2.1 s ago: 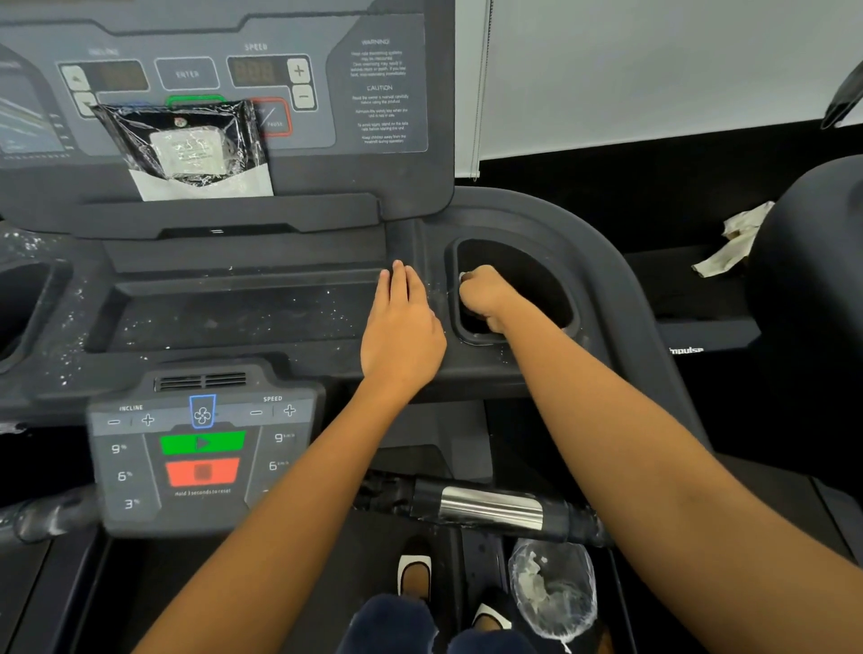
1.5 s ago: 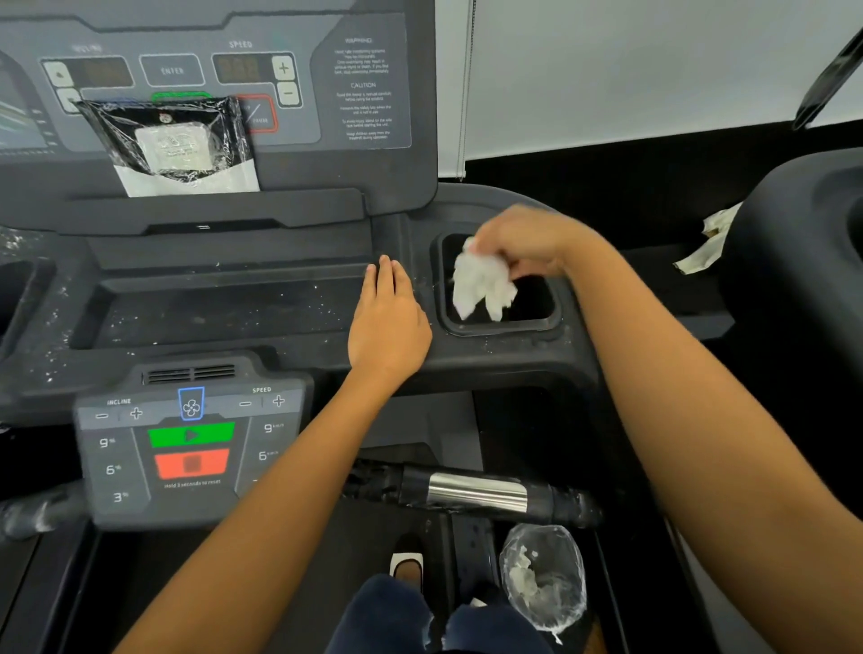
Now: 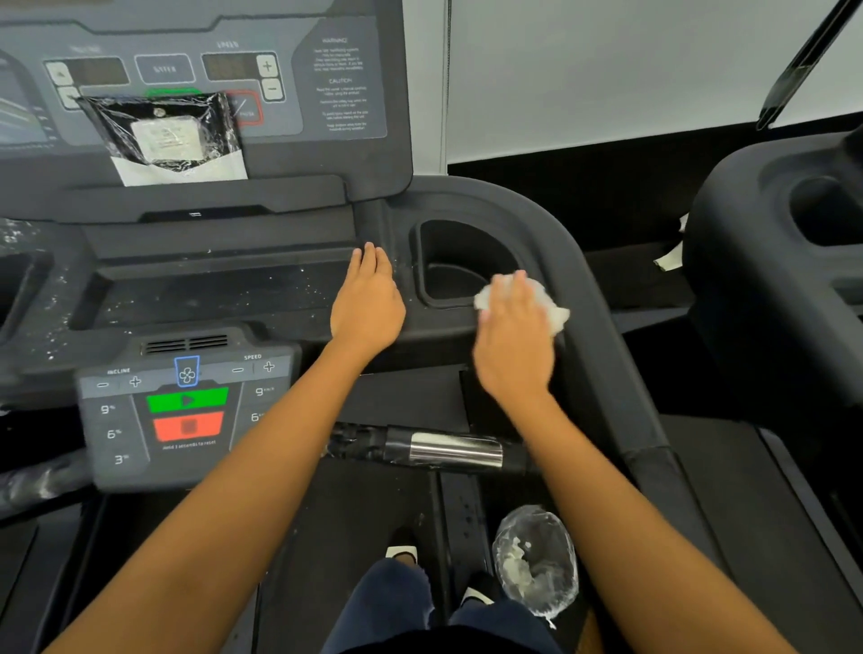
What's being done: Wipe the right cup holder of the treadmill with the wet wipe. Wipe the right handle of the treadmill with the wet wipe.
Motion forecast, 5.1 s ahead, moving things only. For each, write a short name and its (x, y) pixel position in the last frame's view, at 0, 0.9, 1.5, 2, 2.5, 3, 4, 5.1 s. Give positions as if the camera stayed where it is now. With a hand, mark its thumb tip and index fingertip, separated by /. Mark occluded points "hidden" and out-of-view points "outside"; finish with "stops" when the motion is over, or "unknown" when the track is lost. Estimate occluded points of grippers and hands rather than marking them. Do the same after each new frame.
white wet wipe: (534, 302) (413, 290) (396, 289) (444, 317) (443, 313) (401, 301) (325, 457) (351, 419)
left hand: (389, 278)/(376, 245) (334, 240)/(353, 248) (324, 247)/(350, 281) (366, 315)/(361, 298) (370, 347)/(359, 294) (335, 329)/(332, 284) (323, 345)/(338, 318) (294, 363)/(307, 328)
right hand: (486, 314)/(500, 278) (352, 311)/(380, 272) (342, 321)/(347, 279) (374, 341)/(397, 300) (383, 349)/(395, 300) (383, 325)/(362, 295) (330, 441)/(340, 428) (300, 473)/(321, 419)

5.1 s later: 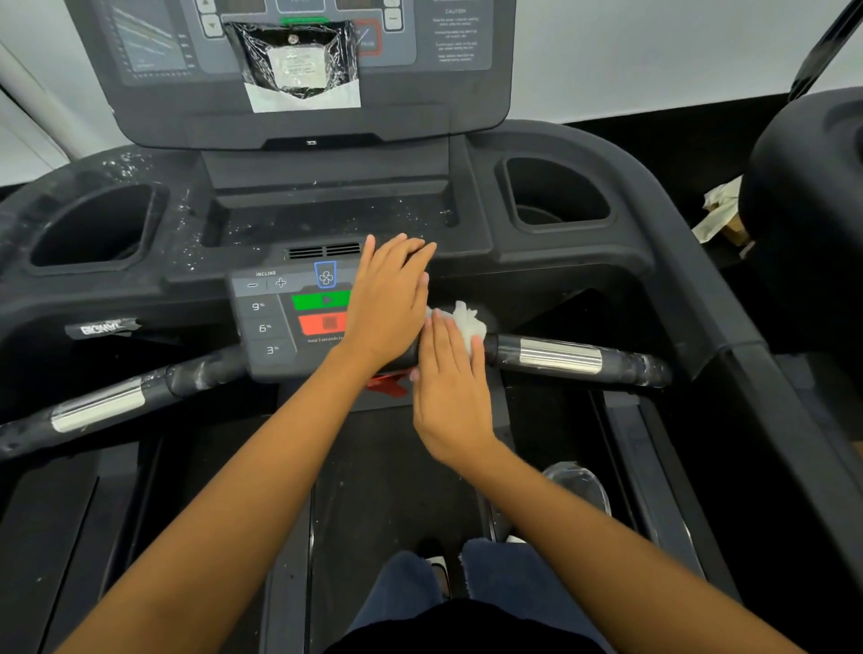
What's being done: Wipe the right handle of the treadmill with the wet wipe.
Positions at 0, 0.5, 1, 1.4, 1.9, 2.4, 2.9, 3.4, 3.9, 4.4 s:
white wet wipe: (464, 325) (486, 334) (473, 330) (462, 318) (613, 352) (551, 338) (612, 403) (656, 368) (654, 343) (614, 326)
left hand: (418, 269)/(426, 240) (419, 272)/(426, 242) (419, 273)/(427, 245) (418, 273)/(427, 243) (421, 273)/(429, 244) (506, 301)/(508, 277) (529, 317)/(519, 323) (537, 321)/(522, 327) (538, 322)/(523, 332) (537, 324)/(523, 335)
right hand: (421, 371)/(433, 328) (466, 354)/(468, 340) (458, 363)/(461, 327) (439, 349)/(433, 321) (595, 387)/(609, 347) (532, 362)/(540, 351) (583, 323)/(598, 358) (562, 366)/(629, 350) (595, 330)/(607, 360) (636, 271)/(637, 304)

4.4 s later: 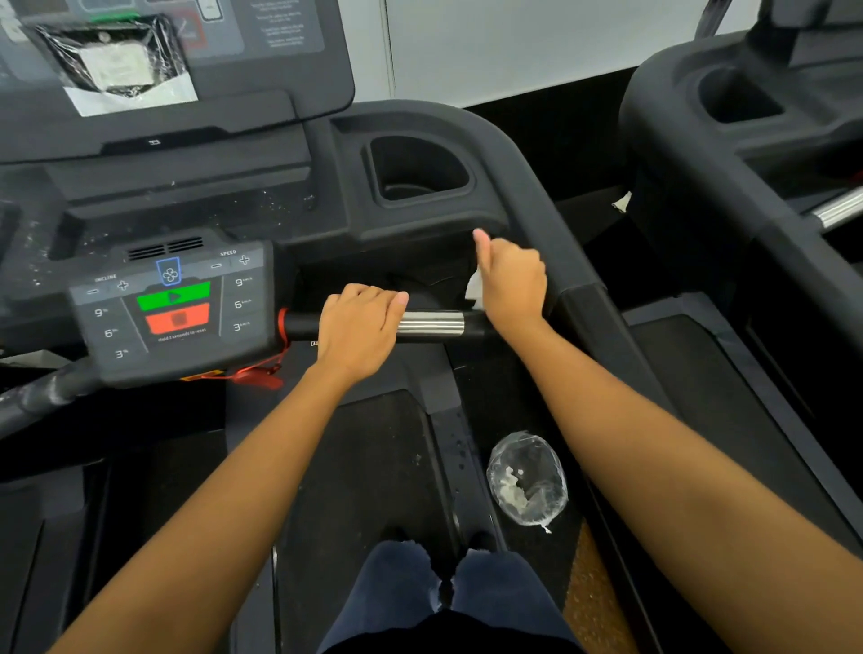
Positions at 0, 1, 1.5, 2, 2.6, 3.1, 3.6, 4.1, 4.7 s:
white wet wipe: (475, 287) (516, 313) hidden hidden (532, 325) (525, 295) (485, 305) (363, 297) (296, 337)
left hand: (395, 295)/(394, 308) (440, 301)/(425, 317) (438, 297)/(425, 322) (438, 296)/(423, 325) (435, 298)/(432, 314) (436, 300)/(430, 320) (432, 299)/(429, 318) (359, 246)/(383, 250) (314, 221)/(343, 227)
right hand: (480, 231)/(496, 264) (503, 364)/(494, 313) (510, 340)/(500, 340) (499, 316)/(492, 317) (522, 381)/(530, 333) (544, 352)/(558, 300) (512, 301)/(524, 246) (310, 357)/(324, 310) (301, 315)/(310, 320)

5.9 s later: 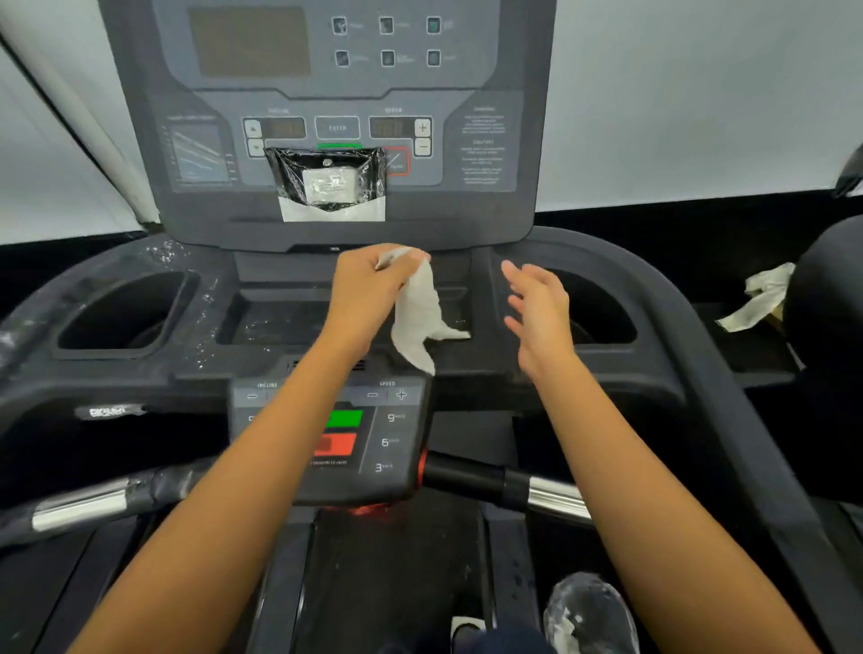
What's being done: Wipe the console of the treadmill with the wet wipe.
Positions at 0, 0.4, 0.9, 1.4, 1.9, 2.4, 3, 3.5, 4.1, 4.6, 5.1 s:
white wet wipe: (418, 313) (426, 298) (409, 321) (451, 310) (428, 297) (393, 292) (345, 288) (284, 300) (318, 332) (385, 326) (430, 332)
left hand: (416, 258)/(425, 261) (427, 247)/(438, 237) (389, 293)/(380, 278) (351, 317)/(359, 319) (307, 333)/(319, 340) (305, 332)/(317, 343) (235, 342)/(230, 318) (204, 338)/(195, 306) (241, 331)/(239, 302) (268, 320)/(278, 309) (323, 326)/(333, 313)
right hand: (503, 268)/(513, 268) (430, 281)/(439, 278) (412, 299)/(424, 277) (384, 324)/(388, 312) (386, 319)/(382, 295) (363, 300)/(353, 287) (283, 313)/(269, 298) (241, 337)/(239, 311) (309, 323)/(294, 341) (366, 323)/(357, 338) (387, 325)/(377, 352)

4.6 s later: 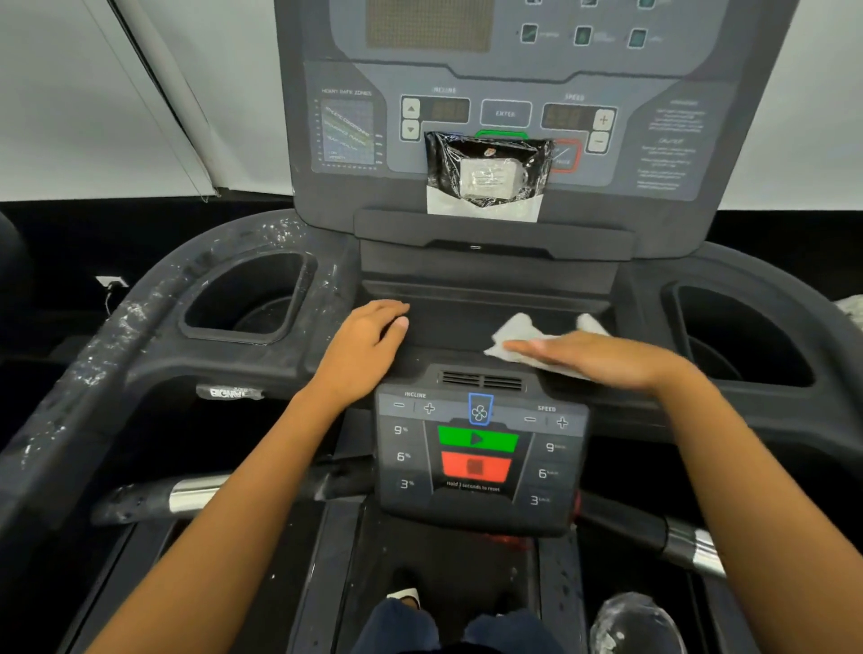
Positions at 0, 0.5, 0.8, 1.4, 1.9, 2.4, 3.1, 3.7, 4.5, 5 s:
white wet wipe: (537, 341) (595, 356) (524, 336) (560, 346) (528, 344) (529, 355) (464, 372) (574, 303) (362, 295) (312, 329)
left hand: (402, 319)/(406, 306) (463, 332)/(466, 317) (442, 320)/(447, 310) (452, 319)/(459, 313) (457, 315)/(466, 309) (451, 315)/(462, 313) (451, 314)/(468, 325) (453, 318)/(465, 321) (315, 301)/(320, 287) (286, 278)/(311, 275)
right hand: (520, 337)/(496, 349) (549, 344)/(525, 368) (491, 336)/(460, 343) (572, 335)/(537, 335) (544, 364)/(526, 358) (552, 373)/(524, 365) (467, 368)/(448, 361) (590, 318)/(597, 313) (366, 306)/(369, 291) (321, 342)/(300, 309)

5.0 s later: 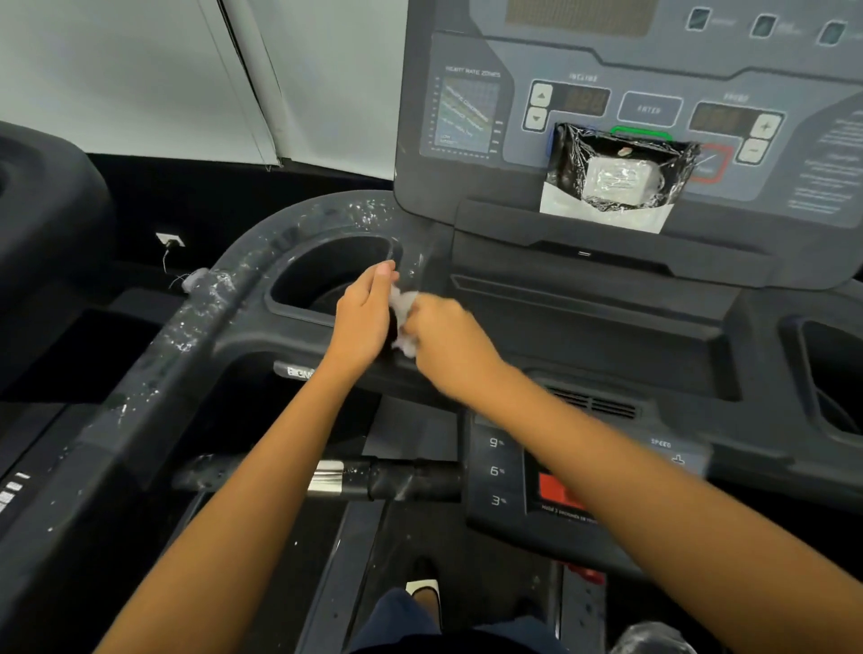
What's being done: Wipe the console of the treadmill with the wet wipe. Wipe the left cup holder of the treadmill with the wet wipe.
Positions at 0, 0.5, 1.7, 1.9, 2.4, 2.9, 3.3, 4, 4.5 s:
white wet wipe: (403, 321) (398, 323) (411, 336) (428, 266) (432, 286) (423, 257) (413, 291) (403, 264) (418, 259)
left hand: (384, 265)/(408, 265) (370, 269)/(393, 268) (394, 296)/(414, 294) (393, 293)/(405, 284) (420, 280)/(435, 280) (382, 250)/(395, 248) (399, 266)/(401, 242) (441, 289)/(422, 253) (428, 293)/(416, 261)
right hand: (411, 336)/(393, 299) (411, 335)/(400, 327) (424, 340)/(409, 333) (438, 289)/(433, 270) (436, 281)/(433, 271) (457, 245)/(450, 232) (448, 251)/(430, 244) (451, 290)/(444, 278) (391, 337)/(445, 283)

